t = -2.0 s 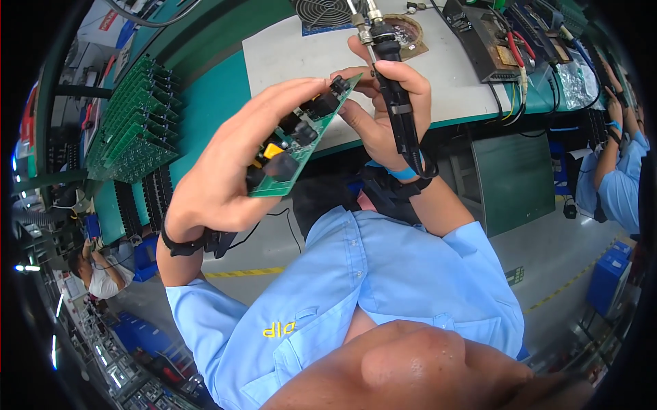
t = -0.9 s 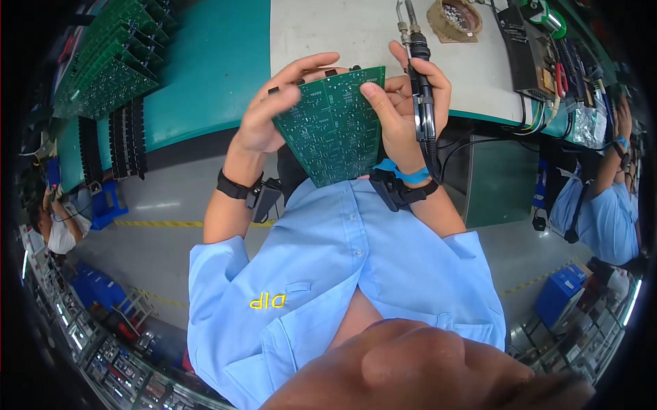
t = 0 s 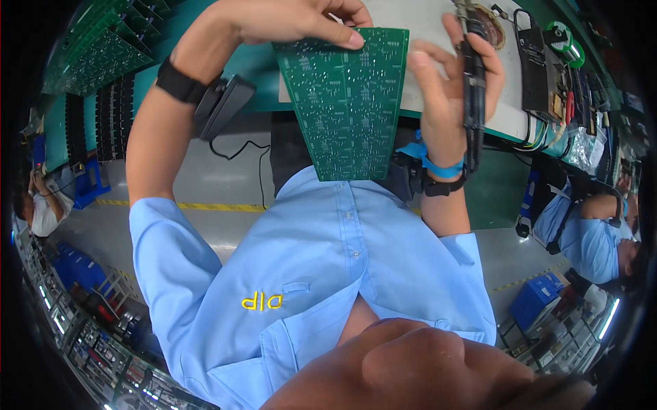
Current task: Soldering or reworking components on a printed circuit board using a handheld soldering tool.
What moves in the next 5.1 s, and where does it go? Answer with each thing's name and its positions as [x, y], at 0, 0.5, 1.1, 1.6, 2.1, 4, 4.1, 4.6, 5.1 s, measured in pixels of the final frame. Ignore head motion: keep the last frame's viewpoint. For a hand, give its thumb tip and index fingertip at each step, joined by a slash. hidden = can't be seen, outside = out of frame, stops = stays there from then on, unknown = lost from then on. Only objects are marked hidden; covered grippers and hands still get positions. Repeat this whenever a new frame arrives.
black soldering gun: [473, 87] [443, 98] [435, 102] [428, 104] [430, 110] hidden [432, 107] [440, 112] [497, 102]
left hand: [358, 46]/[363, 47] [362, 36]/[365, 45] [365, 38]/[370, 48] [364, 39]/[367, 49] [365, 40]/[366, 50] [366, 43]/[368, 51] [367, 43]/[368, 51] [367, 42]/[368, 51] [373, 46]/[373, 50]
right hand: [417, 63]/[465, 39] [424, 107]/[443, 77] unknown

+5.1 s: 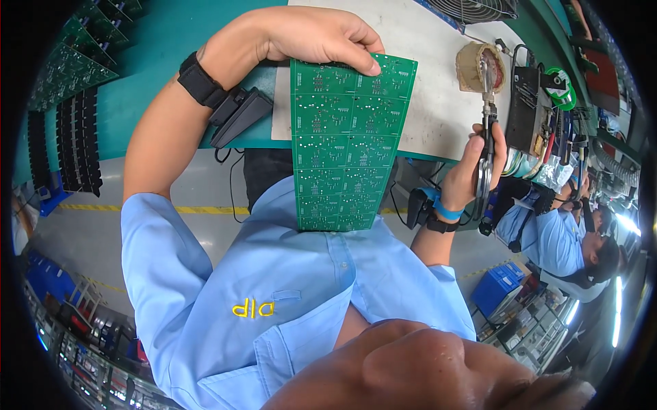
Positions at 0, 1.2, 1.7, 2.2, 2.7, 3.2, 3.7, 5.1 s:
green circuit board panel: [346, 147] [336, 136] [337, 177] [307, 192] [313, 191] [320, 214] [297, 201] [362, 299]
black soldering gun: [487, 138] [441, 122] [450, 152] [438, 147] [444, 147] [443, 155] [436, 149] [486, 165]
left hand: [380, 76]/[375, 74] [314, 124]/[306, 93] [324, 201]/[354, 193] [340, 220]/[360, 210] [329, 222]/[363, 214] [306, 232]/[349, 227] [320, 228]/[347, 216] [333, 314]/[436, 244]
right hand: [471, 132]/[493, 121] [396, 125]/[446, 98] [414, 156]/[459, 126] [401, 154]/[444, 123] [404, 150]/[453, 122] [397, 154]/[457, 130] [389, 151]/[447, 125] [424, 158]/[514, 145]

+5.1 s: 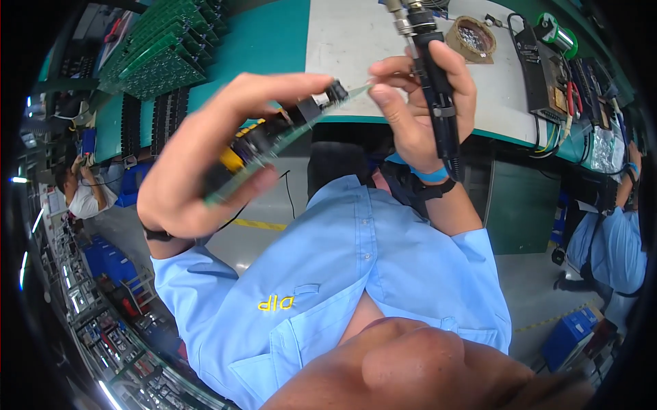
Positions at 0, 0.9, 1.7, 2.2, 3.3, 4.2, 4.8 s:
green circuit board panel: [277, 133] [319, 134] [321, 130] [326, 131] [325, 130] [295, 116] [298, 117]
black soldering gun: [433, 77] [411, 131] [408, 128] hidden [457, 109] [485, 100] [419, 116]
left hand: [275, 176]/[309, 76] [289, 101]/[325, 60] [293, 100]/[328, 66] [299, 98]/[331, 67] [297, 103]/[331, 64] [342, 128]/[380, 90] [362, 134]/[368, 112]
right hand: [380, 90]/[433, 42] [399, 147]/[408, 119] [394, 145]/[401, 117] unknown

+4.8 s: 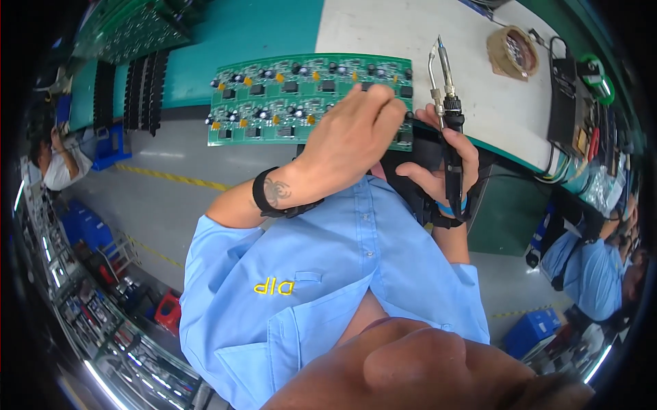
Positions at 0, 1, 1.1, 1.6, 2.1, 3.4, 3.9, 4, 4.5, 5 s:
green circuit board panel: [310, 99] [307, 98] [310, 99] [308, 92] [313, 93] [316, 79] [310, 104] [311, 111] [332, 88] [358, 76]
black soldering gun: [452, 128] [470, 123] [471, 123] [477, 116] [475, 118] [498, 130] [469, 84] [473, 87] [494, 108] [488, 120]
left hand: [381, 130]/[395, 109] [342, 162]/[337, 103] [299, 153]/[275, 97] [266, 138]/[229, 97] [277, 146]/[240, 109] [250, 86]/[269, 74] [267, 57]/[297, 52] [265, 61]/[297, 55] [284, 52]/[312, 57] [325, 124]/[354, 111]
right hand: [404, 163]/[446, 126] [418, 160]/[470, 113] [420, 158]/[473, 112] [431, 150]/[483, 105] [431, 148]/[481, 110] [453, 147]/[509, 125] [402, 94]/[466, 55] [398, 95]/[468, 51] [403, 108]/[492, 88] [413, 109]/[485, 108]

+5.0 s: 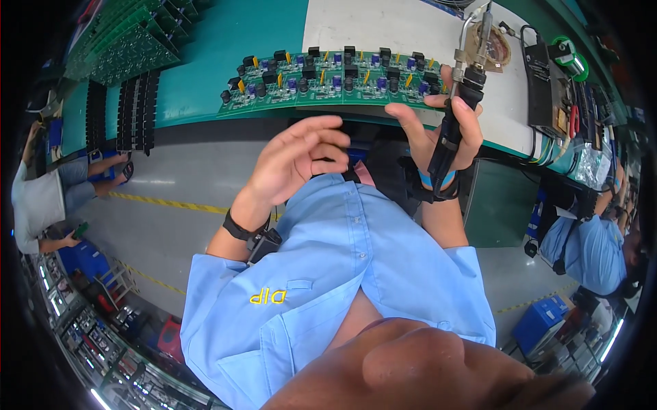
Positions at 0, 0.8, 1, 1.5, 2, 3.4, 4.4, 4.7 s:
black soldering gun: [460, 108] [455, 118] [456, 120] [487, 95] stops
left hand: [306, 131]/[333, 117] [321, 125]/[317, 106] [314, 125]/[309, 104] [352, 134]/[362, 110] [352, 125]/[372, 103] [358, 128]/[375, 105] stops
right hand: [388, 108]/[454, 95] [390, 120]/[451, 106] [397, 124]/[452, 111] [454, 79]/[486, 67] [458, 77]/[484, 65] [459, 79]/[483, 71] stops

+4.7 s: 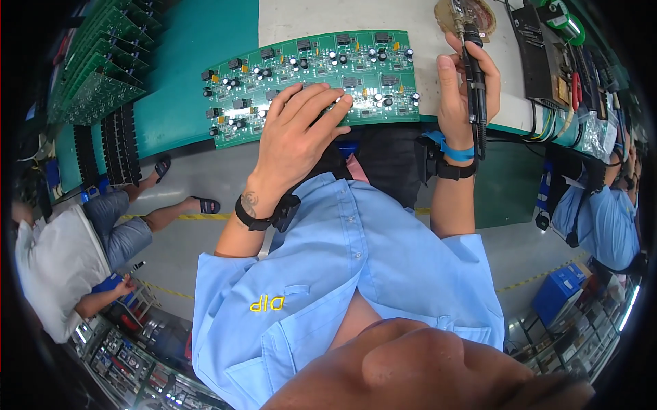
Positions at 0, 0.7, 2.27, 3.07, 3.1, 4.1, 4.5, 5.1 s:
green circuit board panel: [311, 84] [315, 83] [327, 60] [345, 65] stops
black soldering gun: [473, 74] [472, 77] [492, 82] [385, 127] [385, 126] [382, 126] stops
left hand: [339, 128]/[349, 102] [335, 122]/[348, 85] [293, 18]/[317, 12] [293, 48]/[319, 46] [293, 48]/[319, 47] [292, 47]/[317, 47] stops
right hand: [438, 59]/[465, 43] [437, 59]/[464, 43] [480, 67]/[499, 50] [365, 143]/[378, 115] [365, 143]/[378, 114] [363, 142]/[375, 112] [365, 142]/[376, 110] [368, 144]/[379, 113]

